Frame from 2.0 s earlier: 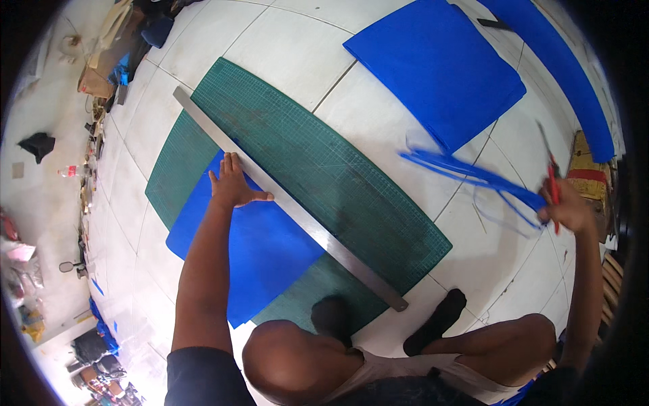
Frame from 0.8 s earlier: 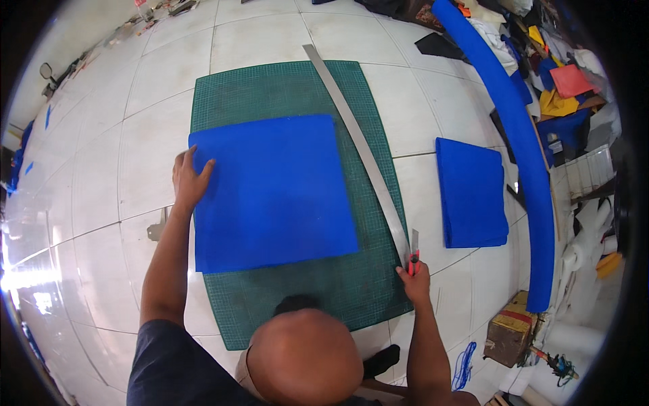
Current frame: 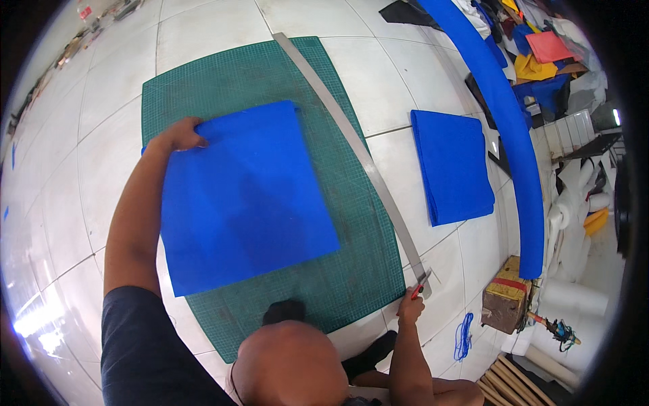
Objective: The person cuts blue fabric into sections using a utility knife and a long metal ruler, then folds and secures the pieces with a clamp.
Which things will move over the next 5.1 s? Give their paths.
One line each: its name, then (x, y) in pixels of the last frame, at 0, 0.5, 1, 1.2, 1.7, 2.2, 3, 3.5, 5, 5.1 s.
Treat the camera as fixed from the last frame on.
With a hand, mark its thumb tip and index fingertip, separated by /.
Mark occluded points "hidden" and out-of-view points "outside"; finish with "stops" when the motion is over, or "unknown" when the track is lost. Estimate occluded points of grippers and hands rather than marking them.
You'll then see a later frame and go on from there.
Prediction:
folded blue fabric sheet: (243, 198) (242, 198) (247, 198) (248, 199) (259, 194) (264, 185) (262, 184) (252, 187) (261, 177) (261, 177)
long metal ruler: (365, 157) (372, 178) stops
large metal clamp: (137, 258) (137, 258) (137, 258) (137, 258) (137, 258) (137, 258) (137, 258) (137, 258) (324, 301) (321, 305)
left hand: (204, 143)/(204, 125) (204, 145)/(202, 124) (202, 145)/(200, 125) (202, 145)/(200, 126) (190, 175)/(185, 171) (188, 199)/(184, 201) (175, 195)/(176, 198) (185, 196)/(169, 194) (249, 269)/(260, 241) (248, 265)/(259, 238)
right hand: (410, 288)/(414, 300) (309, 272)/(310, 275) (280, 257)/(288, 258) (277, 257)/(289, 254) (325, 194)/(332, 188) (318, 164)/(334, 146) (319, 188)/(328, 183) (324, 183)/(338, 171) (326, 310)/(328, 292) (327, 313)/(332, 298)

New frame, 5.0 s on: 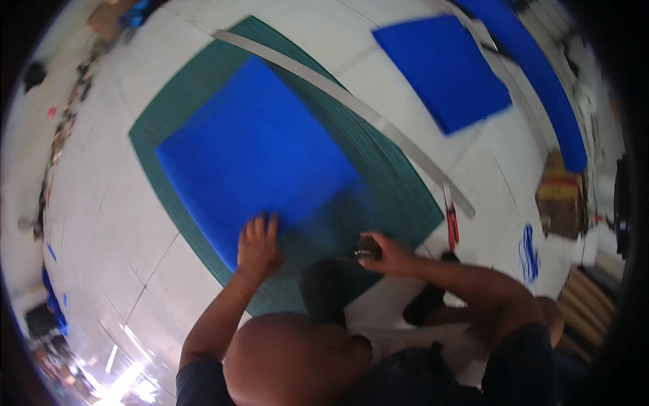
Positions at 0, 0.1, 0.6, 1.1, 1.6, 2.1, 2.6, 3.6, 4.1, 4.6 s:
large metal clamp: (360, 253) (360, 258) (318, 259) (293, 251) (290, 233) (298, 214) stops
left hand: (273, 245)/(273, 215) (272, 242)/(272, 213) (264, 238)/(268, 208) (265, 239)/(271, 209) (270, 240)/(273, 208) (269, 251)/(274, 208) (202, 215)/(187, 216) (220, 217)/(215, 221) (212, 216)/(211, 216) (202, 210)/(206, 209)
right hand: (361, 262)/(361, 242) (364, 265)/(368, 247) (333, 260)/(339, 271) (309, 253)/(310, 262) (306, 235)/(304, 244) (309, 224)/(303, 232) (355, 170)/(365, 179) (329, 157)/(342, 145) (431, 148)/(431, 127) (506, 197)/(511, 193)

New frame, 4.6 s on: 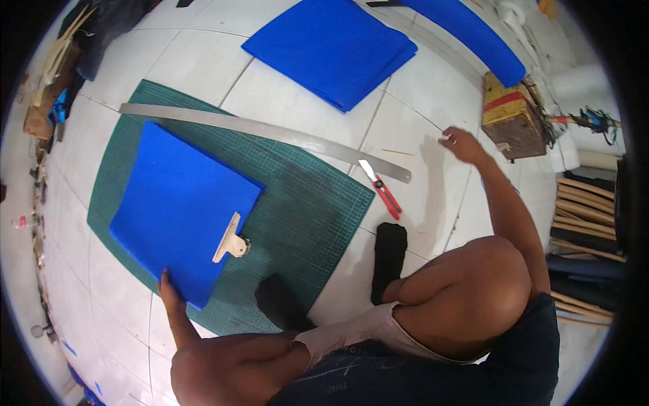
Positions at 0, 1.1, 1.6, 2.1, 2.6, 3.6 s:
long metal ruler: (272, 132) (272, 132) (272, 132) (210, 125) (148, 119) (151, 180)
left hand: (163, 270)/(168, 267) (173, 279)/(152, 279) (169, 219)/(141, 202) (197, 186)/(165, 161) (194, 179)/(169, 158) (191, 177)/(162, 151)
right hand: (438, 140)/(444, 133) (373, 160)/(375, 147) (375, 159)/(380, 151) (394, 180)/(391, 159) (393, 157)/(401, 143) (312, 235)/(325, 226)

